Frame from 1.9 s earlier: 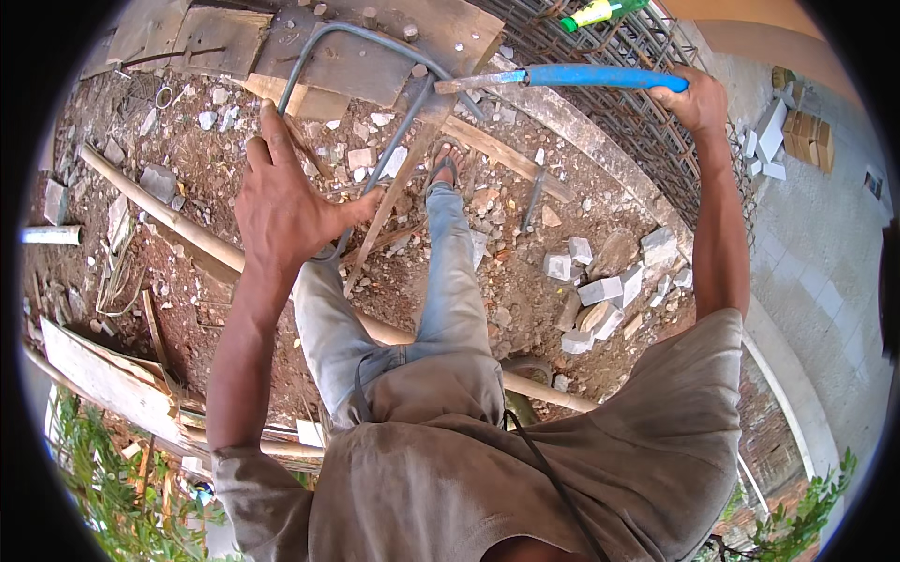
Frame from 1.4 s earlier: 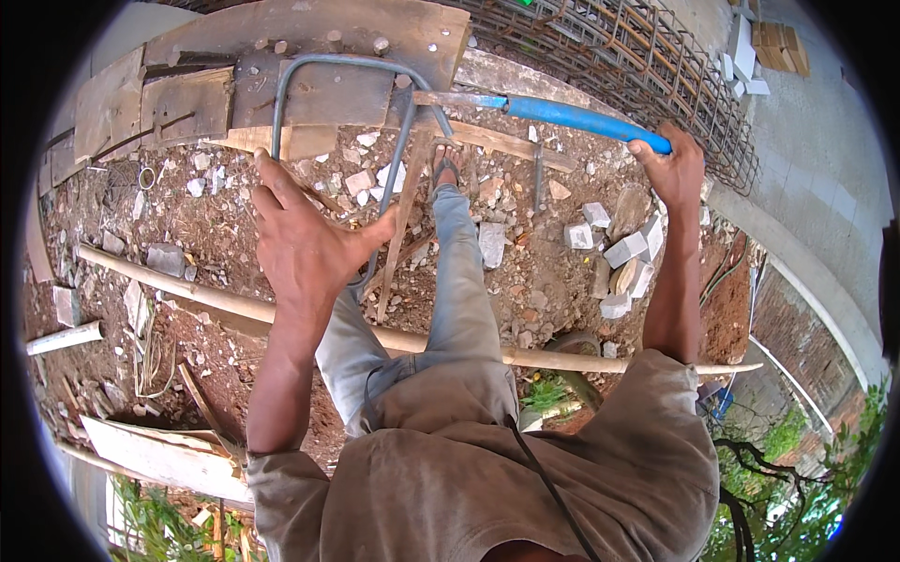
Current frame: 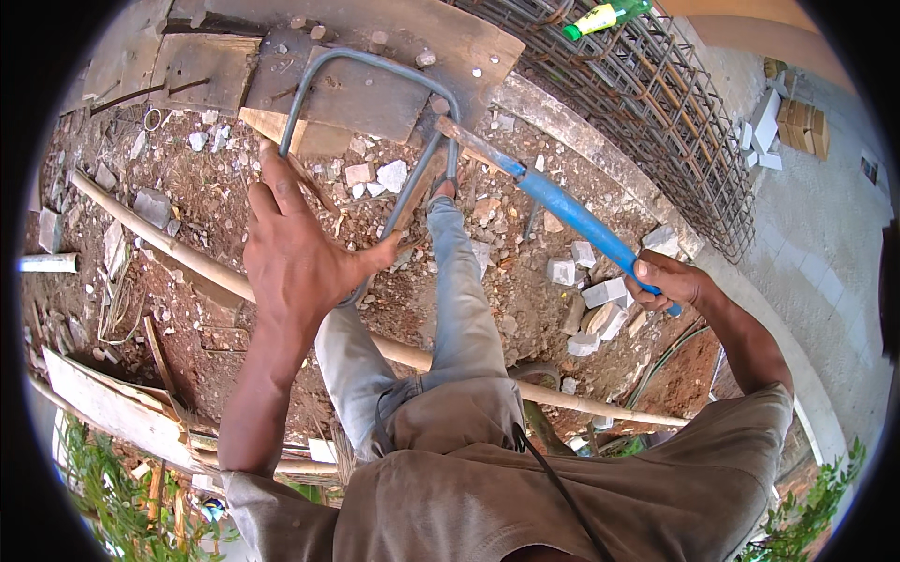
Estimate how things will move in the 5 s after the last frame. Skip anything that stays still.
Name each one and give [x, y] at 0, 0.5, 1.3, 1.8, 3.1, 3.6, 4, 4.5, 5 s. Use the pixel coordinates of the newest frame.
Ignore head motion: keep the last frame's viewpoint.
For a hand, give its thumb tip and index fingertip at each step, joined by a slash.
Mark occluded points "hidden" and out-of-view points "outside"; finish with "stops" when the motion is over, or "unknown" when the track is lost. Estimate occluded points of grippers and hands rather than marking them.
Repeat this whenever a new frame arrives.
blue-handled rebar bending tool: [562, 207] [546, 227] [514, 239] [513, 217] [499, 223] [581, 253] [620, 65] [658, 80] hidden
rectangular rebar stirrup: [352, 169] [355, 167] [358, 161] [353, 167] [355, 172] [350, 189] [355, 276] [349, 386] [212, 392]
left hand: [397, 239]/[259, 150] [402, 241]/[262, 157] [400, 234]/[266, 147] [400, 232]/[265, 151] [398, 220]/[279, 143] [396, 228]/[269, 152] [419, 317]/[223, 249] [253, 423]/[191, 372] [163, 353]/[189, 332]
right hand: [641, 261]/[656, 300] [608, 285]/[623, 313] [534, 301]/[541, 320] [551, 285]/[558, 316] [531, 306]/[535, 326] [587, 328]/[583, 324] [538, 251]/[533, 166] [528, 259]/[475, 202] [152, 371]/[166, 330]

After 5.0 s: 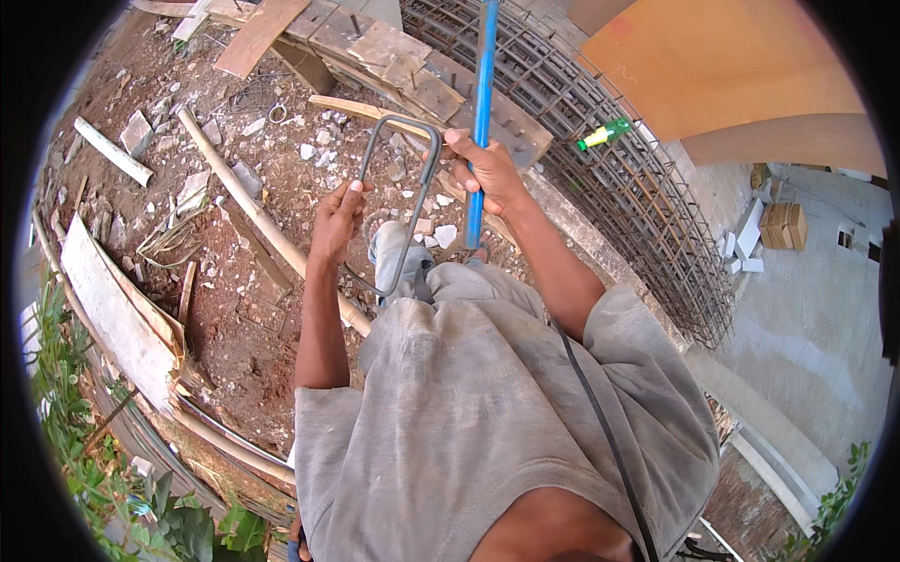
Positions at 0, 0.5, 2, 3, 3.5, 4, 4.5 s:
blue-handled rebar bending tool: [485, 81] [275, 105] [416, 241] [429, 242] [447, 252] [494, 272] [468, 253]
rectangular rebar stirrup: [391, 204] [275, 203] [305, 258] hidden hidden hidden hidden
left hand: [357, 184]/[373, 189] [280, 187]/[290, 190] [288, 247]/[299, 256] [337, 276]/[343, 286] [337, 321]/[346, 321] [388, 405]/[392, 411] [325, 425]/[329, 429]
right hand: [448, 140]/[442, 144] [258, 162]/[268, 153] [457, 283]/[467, 281] [457, 279]/[470, 274] [480, 267]/[493, 258] [529, 302]/[540, 300] [504, 277]/[517, 275]

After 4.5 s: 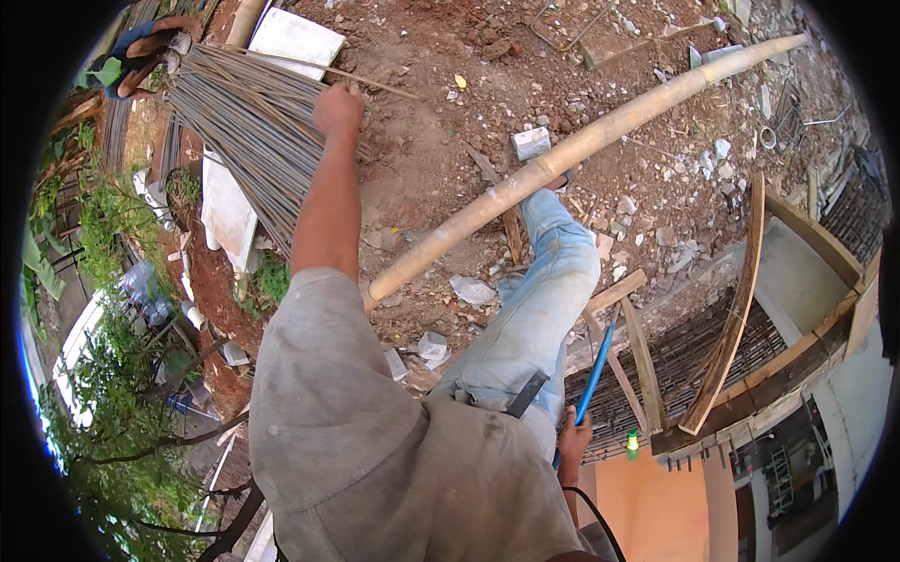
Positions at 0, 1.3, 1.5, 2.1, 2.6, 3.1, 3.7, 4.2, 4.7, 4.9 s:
blue-handled rebar bending tool: [598, 367] [636, 422] [673, 458] [696, 496] [677, 467] [636, 472] [599, 473] [633, 474] [642, 465] [638, 459]
steel rebar rod: [323, 69] [611, 273] [696, 438] [761, 445] [769, 382] [748, 357] [738, 336] [747, 316] stops
left hand: [358, 90]/[347, 94] [598, 207]/[608, 243] [722, 402]/[702, 414] [751, 443]/[743, 439] [807, 356]/[800, 346] [793, 343]/[793, 331] [802, 338]/[810, 306] [809, 320]/[813, 296] stops
right hand: [571, 408]/[569, 419] [579, 457]/[577, 456] [604, 482]/[619, 476] [671, 495]/[662, 495] [657, 467]/[654, 466] [621, 465]/[612, 464] [589, 484]/[576, 484] [629, 484]/[626, 485] [637, 478]/[640, 482] [632, 473]/[634, 479]

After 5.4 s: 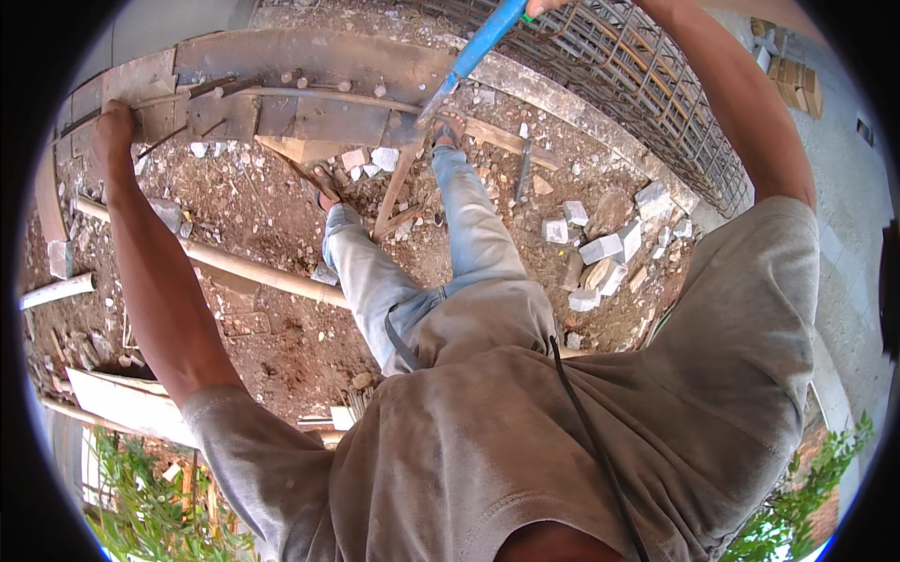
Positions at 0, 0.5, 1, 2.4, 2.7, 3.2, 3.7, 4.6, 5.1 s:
blue-handled rebar bending tool: [485, 39] [518, 43] [524, 35] [525, 60] [527, 59] [541, 78] [531, 119] [491, 169] [462, 174]
steel rebar rod: [225, 91] [218, 93] [215, 92] [227, 84] [227, 84] [256, 73] [260, 71] [272, 62] [264, 53]
left hand: [111, 102]/[109, 121] [108, 106]/[104, 125] [106, 106]/[101, 123] [567, 45]/[558, 39] [571, 45]/[561, 40] [575, 91]/[573, 88] [559, 141]/[558, 137] [506, 202]/[498, 203] [475, 213]/[471, 216]
right hand: [543, 14]/outside [570, 46]/[585, 7] [606, 17]/outside [614, 41]/[656, 24] [616, 42]/[655, 23] [619, 96]/[658, 75] [595, 152]/[633, 153] [524, 221]/[550, 235] [487, 234]/[510, 251]

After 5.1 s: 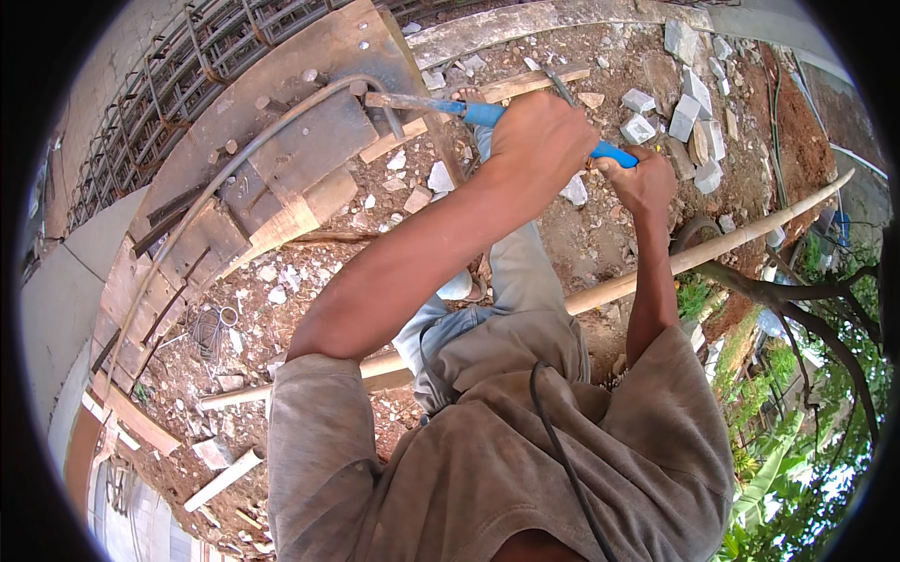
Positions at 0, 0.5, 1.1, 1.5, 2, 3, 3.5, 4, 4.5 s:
blue-handled rebar bending tool: [509, 121] [505, 111] [502, 117] [516, 116] outside [231, 46] [240, 83] [182, 40] hidden
steel rebar rod: [222, 176] [193, 210] [196, 204] [174, 250] [174, 251] [196, 186] [478, 227] [492, 246] hidden
left hand: [554, 143]/[554, 149] [585, 139]/[579, 143] [579, 149]/[573, 153] [612, 156]/[595, 125] [419, 109]/[399, 145] [398, 52]/[387, 78] [523, 312]/[528, 304] [397, 333]/[389, 344] unknown
right hand: [586, 162]/[620, 164] [587, 152]/[624, 152] [585, 159]/[620, 165] [593, 145]/[617, 143] [605, 10]/[625, 21] [335, 48]/[309, 57] [380, 47]/[367, 43] [425, 10]/[404, 9] unknown

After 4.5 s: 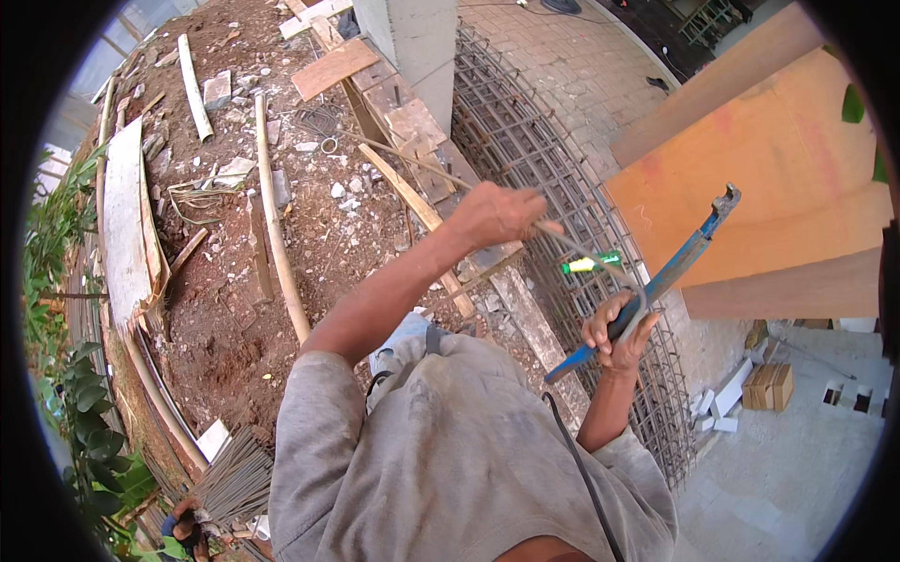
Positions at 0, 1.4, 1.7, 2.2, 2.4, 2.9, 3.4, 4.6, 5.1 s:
blue-handled rebar bending tool: [654, 288] [570, 325] [570, 340] [567, 344] [569, 332] [573, 289] [547, 253] [565, 267] [562, 265]
steel rebar rod: [499, 201] [472, 218] [481, 237] [491, 262] [481, 249] [484, 259] [481, 265] [477, 266] [486, 256]
left hand: [550, 223]/[519, 206] [412, 209]/[408, 211] [423, 174]/[419, 171] [431, 168]/[425, 165] [430, 168]/[423, 165] [428, 169]/[418, 166] [424, 168]/[415, 166] [422, 170]/[403, 163] [565, 380]/[563, 364]
right hand: [640, 309]/[611, 312] [555, 345]/[560, 350] [553, 351]/[557, 357] [548, 353]/[555, 359] [554, 348]/[560, 354] [562, 293]/[590, 302] [554, 259]/[579, 251] [552, 277]/[579, 273] [548, 274]/[580, 270]

